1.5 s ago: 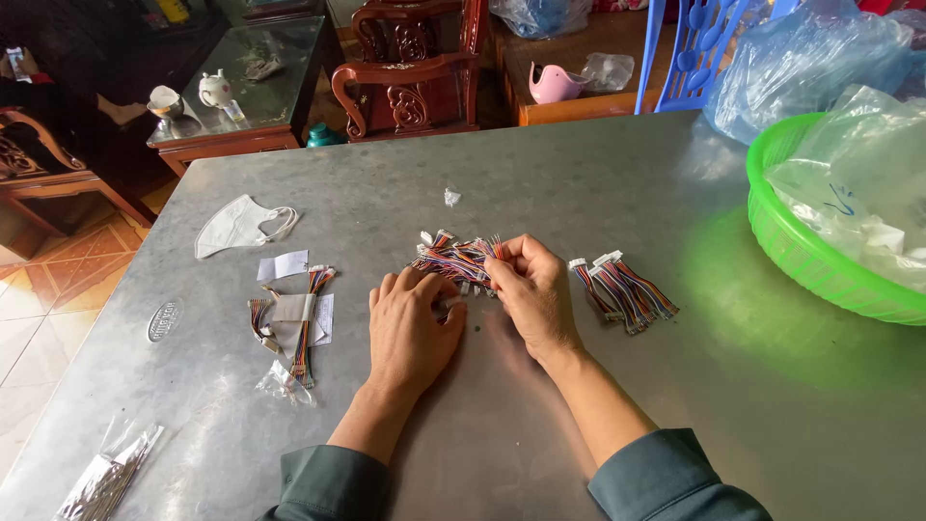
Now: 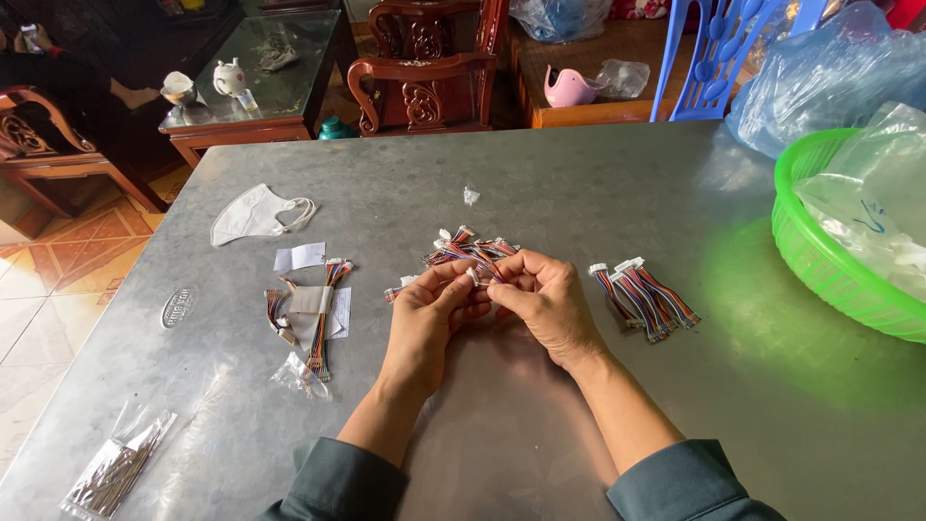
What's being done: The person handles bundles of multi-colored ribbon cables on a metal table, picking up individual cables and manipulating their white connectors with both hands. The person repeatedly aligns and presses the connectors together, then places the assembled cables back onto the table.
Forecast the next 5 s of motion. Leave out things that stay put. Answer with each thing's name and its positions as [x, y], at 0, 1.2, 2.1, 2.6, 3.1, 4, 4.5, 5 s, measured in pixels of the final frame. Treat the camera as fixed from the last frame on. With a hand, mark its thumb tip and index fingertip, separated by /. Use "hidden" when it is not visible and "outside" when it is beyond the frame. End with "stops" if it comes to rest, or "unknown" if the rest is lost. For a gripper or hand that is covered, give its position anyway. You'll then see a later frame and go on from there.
multi-colored ribbon cable with white connector: [486, 271] [497, 288] [513, 284] stops
left hand: [471, 277]/[475, 265] [490, 292]/[497, 276] [497, 286]/[499, 283] [495, 300]/[500, 273] stops
right hand: [483, 290]/[487, 283] [502, 297]/[504, 296] [506, 292]/[515, 289] [510, 305]/[515, 299] [498, 306]/[503, 298] [506, 297]/[515, 296] [512, 305]/[519, 301] [502, 303]/[513, 300]

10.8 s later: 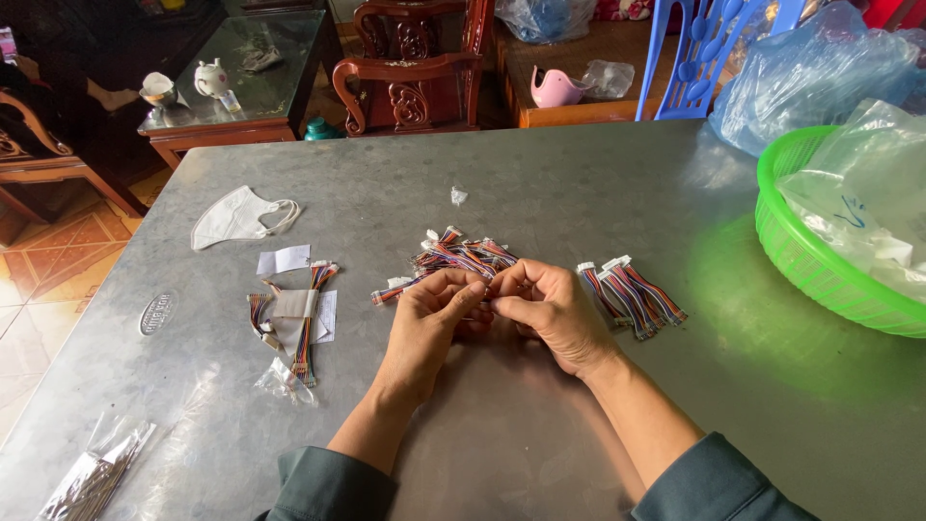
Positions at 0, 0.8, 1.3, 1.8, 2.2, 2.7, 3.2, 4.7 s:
multi-colored ribbon cable with white connector: [492, 292] [494, 290] [492, 291] [492, 293] [492, 294] [498, 296] [567, 277] [603, 292]
multi-colored ribbon cable with white connector: hidden hidden hidden hidden hidden hidden [496, 287] [507, 270]
left hand: [483, 285]/[488, 283] [478, 299]/[489, 278] [478, 298]/[489, 276] [480, 298]/[490, 276] [479, 298]/[489, 275] [485, 293]/[482, 260] [445, 272]/[436, 304] [487, 301]/[497, 299]
right hand: [489, 305]/[499, 302] [494, 306]/[502, 302] [495, 297]/[507, 292] [500, 306]/[506, 304] [500, 310]/[504, 308] [502, 297]/[509, 296] [539, 277]/[549, 278] [480, 286]/[484, 287]

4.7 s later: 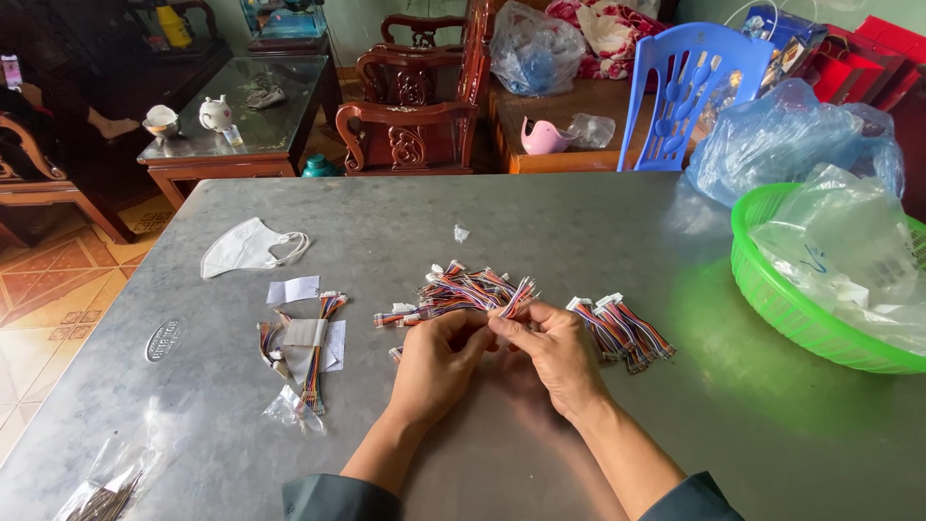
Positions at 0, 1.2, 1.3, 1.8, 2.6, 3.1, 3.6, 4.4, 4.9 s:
multi-colored ribbon cable with white connector: [511, 302] [516, 311] [521, 311] [501, 303] [498, 316] [506, 309] [505, 310] [501, 315] [500, 316]
left hand: [493, 331]/[501, 329] [509, 340]/[508, 363] [477, 323]/[484, 324] [485, 350]/[481, 338] [500, 343]/[491, 321] [480, 320]/[480, 308] [477, 314]/[484, 299] [476, 320]/[484, 312] [476, 322]/[488, 313]
right hand: [486, 317]/[489, 318] [512, 297]/[512, 303] [516, 286]/[517, 301] [502, 309]/[499, 318] [494, 325]/[498, 322] [499, 325]/[502, 324] [498, 330]/[501, 324] stops

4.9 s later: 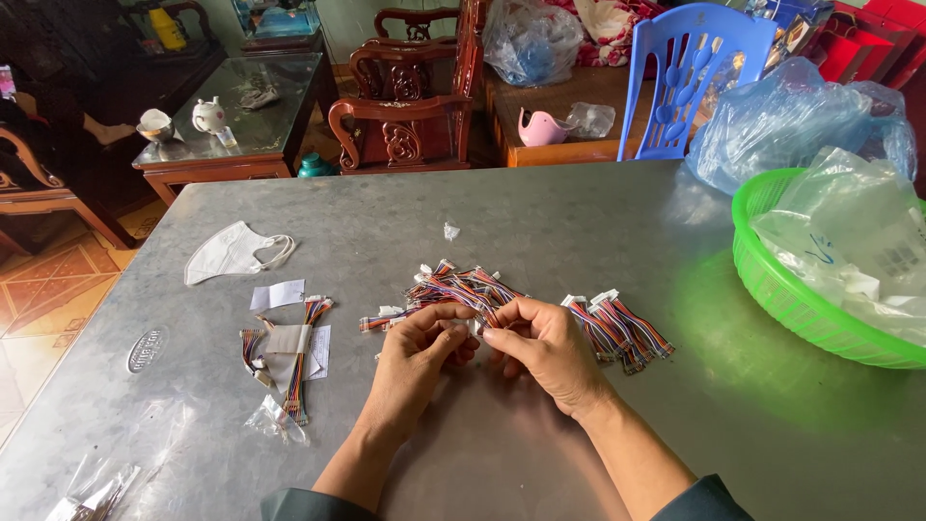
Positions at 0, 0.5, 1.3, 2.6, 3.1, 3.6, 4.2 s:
left hand: [462, 325]/[475, 316] [469, 320]/[471, 328] [472, 339]/[474, 309] [477, 341]/[479, 315] [475, 345]/[479, 314] [475, 348]/[479, 319] [472, 326]/[476, 325]

